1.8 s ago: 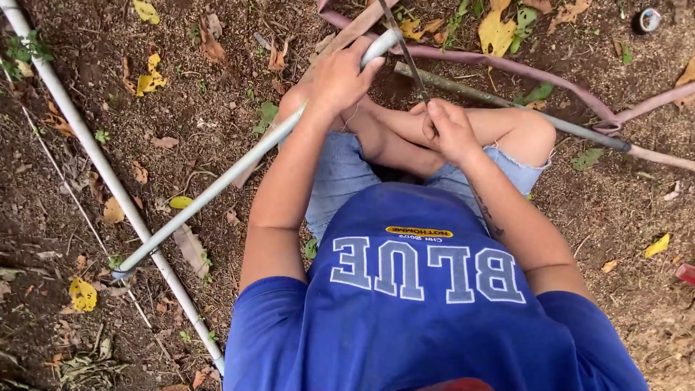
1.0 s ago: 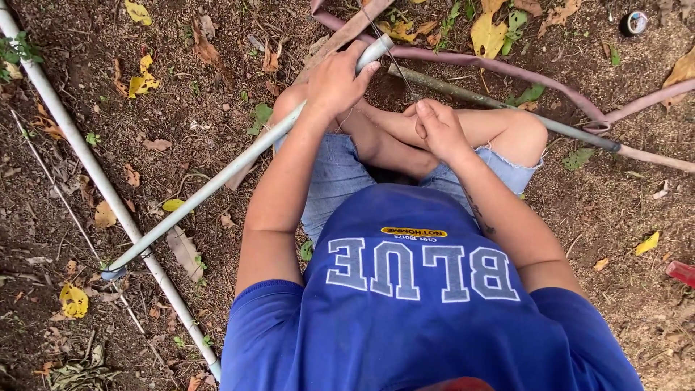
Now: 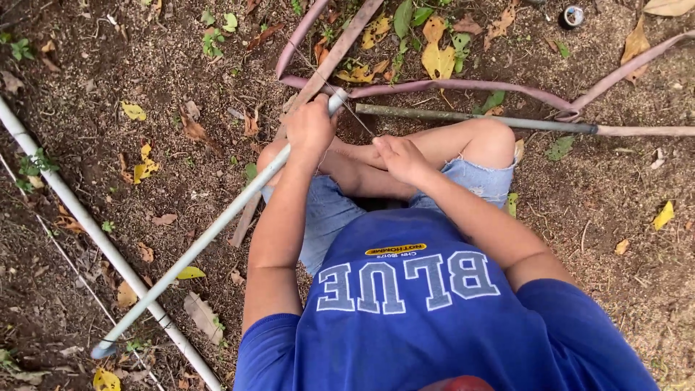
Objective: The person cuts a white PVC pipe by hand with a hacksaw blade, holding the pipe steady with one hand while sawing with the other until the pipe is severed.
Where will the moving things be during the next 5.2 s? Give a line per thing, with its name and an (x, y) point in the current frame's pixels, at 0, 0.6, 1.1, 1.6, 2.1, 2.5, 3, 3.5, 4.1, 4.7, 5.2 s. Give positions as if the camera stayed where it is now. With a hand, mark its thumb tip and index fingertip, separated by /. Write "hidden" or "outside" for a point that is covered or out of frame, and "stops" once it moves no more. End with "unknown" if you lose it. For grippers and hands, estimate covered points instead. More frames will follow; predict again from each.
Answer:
white PVC pipe with blue elbow fitting: (223, 220) (218, 241) (222, 249) (223, 227) (227, 232) (233, 227) (233, 228) (234, 230) (218, 235) (232, 224) (229, 224)
thin dark hacksaw blade: (350, 111) (351, 125) (351, 129) (349, 123) (343, 118) (356, 106) (354, 112) (359, 118) (354, 112) (358, 121) (363, 128)
right hand: (378, 141)/(377, 156) (386, 150)/(384, 174) (385, 158)/(385, 178) (382, 154)/(383, 174) (373, 148)/(376, 164) (396, 149)/(390, 166) (393, 152)/(390, 170) (399, 160)/(396, 180) (382, 146)/(384, 166) (399, 169)/(395, 186) (402, 165)/(397, 183)

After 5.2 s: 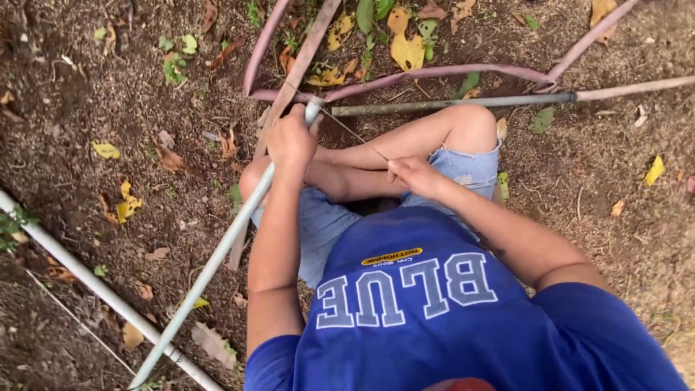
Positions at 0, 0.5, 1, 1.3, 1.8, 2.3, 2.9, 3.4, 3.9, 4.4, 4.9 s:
white PVC pipe with blue elbow fitting: (225, 248) (249, 259) (235, 246) (231, 258) (233, 257) (242, 246) (231, 261) (231, 265) (229, 283) (231, 276) (220, 271)
left hand: (319, 119)/(304, 122) (339, 110)/(326, 109) (330, 115)/(313, 119) (330, 113)/(313, 115) (320, 121)/(307, 113) (316, 132)/(310, 129) (315, 130)/(301, 130) (313, 129)/(298, 127) (316, 133)/(307, 135) (316, 128)/(306, 130) (319, 135)/(312, 136)
right hand: (391, 162)/(389, 180) (395, 158)/(391, 179) (394, 158)/(387, 174) (393, 150)/(386, 159) (390, 150)/(384, 159) (393, 162)/(390, 175) (387, 162)/(383, 173) (387, 166)/(385, 178) (375, 157)/(376, 173) (379, 158)/(377, 175) (369, 150)/(371, 167)

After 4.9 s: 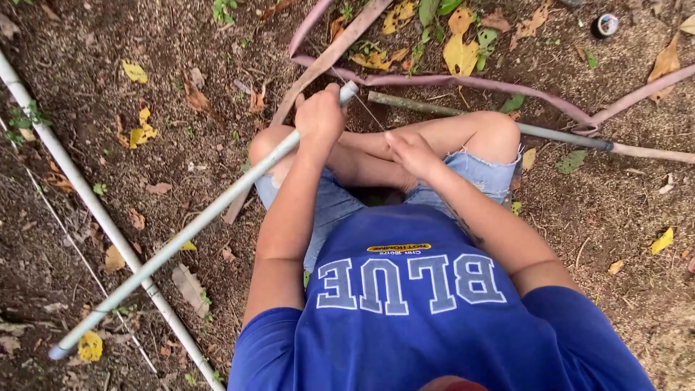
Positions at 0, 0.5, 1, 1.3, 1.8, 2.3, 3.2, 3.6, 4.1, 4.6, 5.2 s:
white PVC pipe with blue elbow fitting: (205, 218) (214, 210) (214, 213) (223, 209) (219, 212) (216, 214) (213, 212) (215, 211) (221, 210) (229, 206) (229, 206)
thin dark hacksaw blade: (362, 103) (352, 94) (352, 92) (361, 103) (360, 103) (359, 103) (355, 99) (358, 99) (358, 98) (358, 97) (362, 107)
right hand: (388, 134)/(386, 152) (381, 127)/(376, 142) (381, 129)/(376, 143) (396, 149)/(389, 162) (389, 137)/(386, 151) (386, 135)/(383, 150) (381, 129)/(378, 145) (388, 133)/(383, 148) (385, 131)/(379, 145) (384, 130)/(380, 146) (401, 149)/(396, 165)

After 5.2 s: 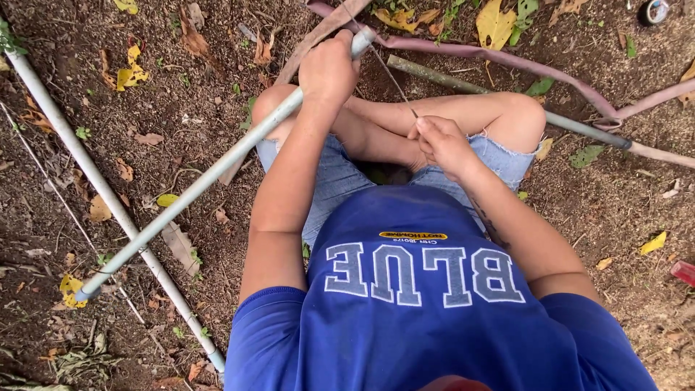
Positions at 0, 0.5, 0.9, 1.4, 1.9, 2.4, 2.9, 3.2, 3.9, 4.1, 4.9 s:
white PVC pipe with blue elbow fitting: (226, 163) (221, 163) (208, 166) (209, 164) (219, 162) (217, 162) (210, 165) (201, 166) (208, 167) (204, 162) (205, 161)
thin dark hacksaw blade: (384, 67) (385, 71) (380, 58) (379, 53) (387, 54) (386, 44) (386, 63) (380, 47) (386, 62) (384, 48) (381, 42)
left hand: (349, 56)/(344, 50) (353, 59)/(348, 58) (358, 62)/(351, 63) (356, 60)/(353, 62) (364, 59)/(359, 54) (366, 53)/(359, 50) (359, 53)/(355, 50) (364, 63)/(359, 55) (362, 55)/(355, 48) (367, 62)/(358, 53) (373, 70)/(365, 62)
right hand: (421, 122)/(412, 138) (412, 116)/(404, 131) (402, 98)/(394, 115) (406, 100)/(399, 118) (413, 104)/(408, 121) (417, 110)/(409, 125) (412, 117)/(405, 133) (399, 83)/(391, 102) (411, 106)/(405, 126) (403, 84)/(395, 102) (399, 73)/(389, 92)

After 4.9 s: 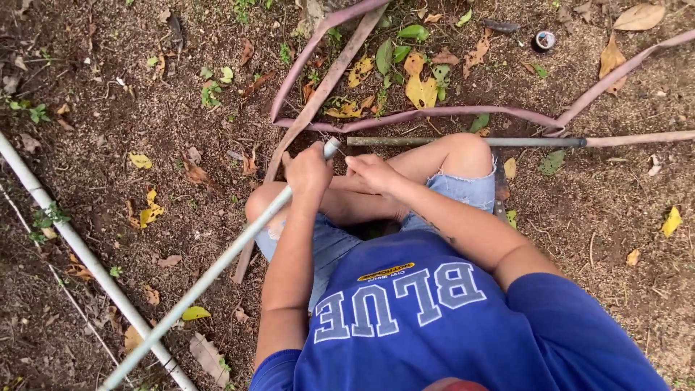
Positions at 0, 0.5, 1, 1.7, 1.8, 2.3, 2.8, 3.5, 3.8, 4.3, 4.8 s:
white PVC pipe with blue elbow fitting: (213, 273) (213, 276) (212, 273) (209, 277) (206, 275) (220, 270) (221, 263) (233, 263) (239, 264) (231, 270) (222, 281)
thin dark hacksaw blade: (328, 142) (333, 146) (333, 148) (341, 153) (333, 147) (339, 158) (339, 156) (345, 164) (343, 167) (345, 165) (330, 154)
left hand: (330, 163)/(323, 160) (324, 158)/(319, 153) (320, 156)/(314, 152) (319, 152)/(312, 148) (319, 152)/(314, 150) (314, 153)/(308, 152) (313, 154)/(309, 152) (309, 156)/(305, 154) (303, 152)/(296, 142) (306, 153)/(301, 154) (308, 151)/(295, 128)
right hand: (349, 158)/(348, 174) (357, 169)/(355, 182) (361, 171)/(359, 184) (372, 176)/(370, 189) (362, 170)/(363, 184) (362, 178)/(360, 188) (376, 188)/(374, 202) (386, 200)/(385, 213) (381, 198)/(381, 211) (384, 201)/(381, 188) (379, 192)/(378, 180)

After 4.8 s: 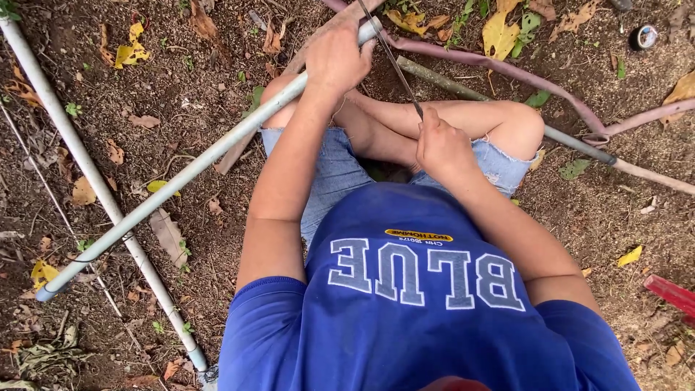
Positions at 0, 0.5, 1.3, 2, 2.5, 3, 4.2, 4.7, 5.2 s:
white PVC pipe with blue elbow fitting: (210, 156) (203, 167) (212, 180) (212, 166) (215, 167) (225, 173) (206, 162) stops
thin dark hacksaw blade: (390, 56) (388, 55) (380, 46) (384, 47) (395, 73) (383, 55) (390, 60) (389, 59) (384, 45)
left hand: (361, 41)/outside (363, 40)/(349, 40) (364, 45)/(352, 35) (370, 49)/(351, 38) (370, 45)/(353, 45) (363, 37)/(351, 33) (360, 57)/(357, 54) (360, 59)/(355, 54) (365, 63)/(361, 60)
right hand: (425, 128)/(429, 113) (422, 125)/(429, 114) (416, 118)/(422, 112) (421, 106)/(403, 118) (425, 129)/(415, 127) (422, 115)/(409, 127) (417, 115)/(408, 136) (415, 112)/(406, 133) (407, 92)/(401, 117)

